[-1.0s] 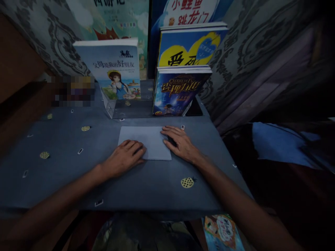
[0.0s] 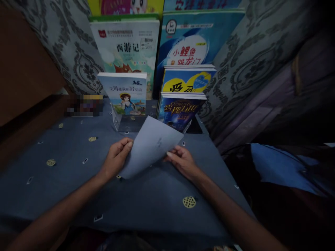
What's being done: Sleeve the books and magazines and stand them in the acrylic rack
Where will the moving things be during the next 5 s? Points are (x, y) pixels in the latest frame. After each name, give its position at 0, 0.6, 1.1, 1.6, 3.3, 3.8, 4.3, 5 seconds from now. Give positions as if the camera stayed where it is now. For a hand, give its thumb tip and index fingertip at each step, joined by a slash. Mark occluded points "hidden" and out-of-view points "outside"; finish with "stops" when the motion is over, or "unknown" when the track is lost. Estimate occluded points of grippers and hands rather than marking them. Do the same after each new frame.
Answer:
plain grey notebook: (151, 146) (151, 165) (151, 170) (151, 164) stops
left hand: (135, 141)/(133, 150) (132, 149)/(132, 151) (138, 151)/(138, 148) (140, 150)/(147, 146) (117, 189)/(136, 190) (119, 192)/(133, 190) (119, 193)/(131, 192) (122, 185)/(133, 183)
right hand: (167, 152)/(163, 149) (160, 158)/(169, 163) (145, 152)/(139, 141) (164, 148)/(157, 140) (158, 155)/(156, 145) unknown

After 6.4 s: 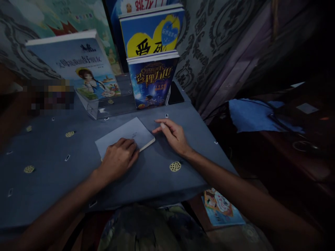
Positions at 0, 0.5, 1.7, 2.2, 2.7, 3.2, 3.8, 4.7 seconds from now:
plain grey notebook: (126, 137) (127, 147) (107, 127) (108, 123) (63, 65) (61, 51) (61, 52) (86, 75)
left hand: (137, 149)/(135, 149) (127, 139)/(125, 129) (66, 113)/(84, 121) (79, 116)/(90, 119) (9, 62)/(30, 78) (7, 47)/(37, 69) (7, 48)/(39, 65) (47, 61)/(62, 72)
right hand: (160, 123)/(153, 122) (151, 138)/(147, 139) (125, 119)/(127, 127) (123, 122)/(126, 130) (93, 67)/(98, 78) (93, 54)/(97, 65) (93, 58)/(92, 60) (105, 74)/(103, 73)

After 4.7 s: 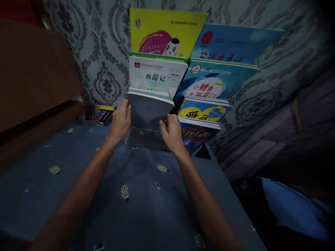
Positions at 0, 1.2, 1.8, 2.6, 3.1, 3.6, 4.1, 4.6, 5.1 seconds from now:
left hand: (132, 104)/(132, 109) (129, 109)/(131, 110) (129, 109)/(132, 112) (128, 109)/(131, 114) (128, 110)/(130, 111) (129, 110)/(130, 109) (128, 115)/(131, 112) (128, 118)/(130, 108) (128, 114)/(129, 100)
right hand: (161, 121)/(159, 120) (161, 122)/(157, 114) (158, 124)/(157, 116) (154, 127)/(158, 116) (155, 126)/(158, 116) (156, 140)/(158, 126) (154, 126)/(159, 113) (153, 128)/(160, 113) (154, 122)/(164, 105)

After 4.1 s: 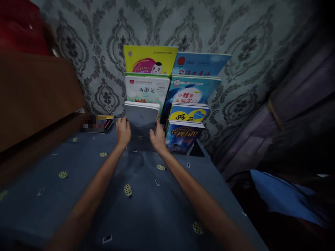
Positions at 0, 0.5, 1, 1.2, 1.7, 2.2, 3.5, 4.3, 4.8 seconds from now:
left hand: (127, 121)/(130, 119) (127, 124)/(129, 115) (127, 120)/(127, 109) (127, 120)/(126, 106) (128, 118)/(127, 100) (127, 111)/(128, 101) (127, 112)/(129, 110) (128, 116)/(129, 111) (127, 117)/(130, 115)
right hand: (150, 130)/(154, 118) (150, 131)/(154, 118) (150, 126)/(157, 112) (149, 126)/(157, 111) (151, 123)/(156, 110) (150, 125)/(157, 112) (150, 131)/(152, 121) (150, 136)/(154, 124) unknown

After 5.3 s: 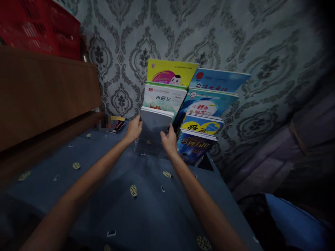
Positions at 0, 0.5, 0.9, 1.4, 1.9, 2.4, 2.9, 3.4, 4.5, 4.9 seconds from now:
red and black folk culture book: (113, 126) (112, 125) (112, 124) (111, 129) (110, 143) (120, 173) (153, 196) (155, 192) (156, 190) (158, 191)
left hand: (141, 122)/(143, 117) (121, 132)/(120, 126) (119, 131)/(117, 127) (114, 138)/(114, 133) (108, 153)/(111, 149) (111, 196)/(120, 184) (123, 219)/(144, 211) (137, 206)/(144, 204) (150, 175)/(153, 168) (159, 179)/(166, 177)
right hand: (161, 132)/(167, 120) (150, 170)/(149, 157) (149, 173)/(145, 164) (148, 173)/(144, 166) (147, 173)/(144, 166) (150, 167)/(146, 161) (154, 169)/(149, 164) (139, 182)/(138, 170) (167, 172)/(161, 164) (169, 170)/(162, 163)

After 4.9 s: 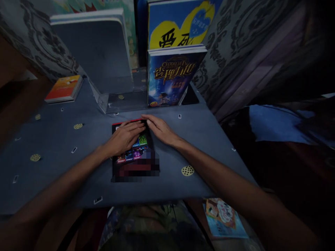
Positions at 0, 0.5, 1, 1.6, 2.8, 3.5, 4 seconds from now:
left hand: (138, 135)/(146, 129) (144, 161)/(156, 162) (143, 167)/(158, 171) (138, 161)/(142, 161) (104, 132)/(113, 124) (118, 160)/(121, 145) (119, 169)/(123, 152)
right hand: (146, 121)/(138, 116) (145, 122)/(138, 117) (144, 134)/(137, 126) (160, 186)/(146, 173) (116, 163)/(108, 157) (132, 201)/(119, 188) (160, 187)/(145, 174)

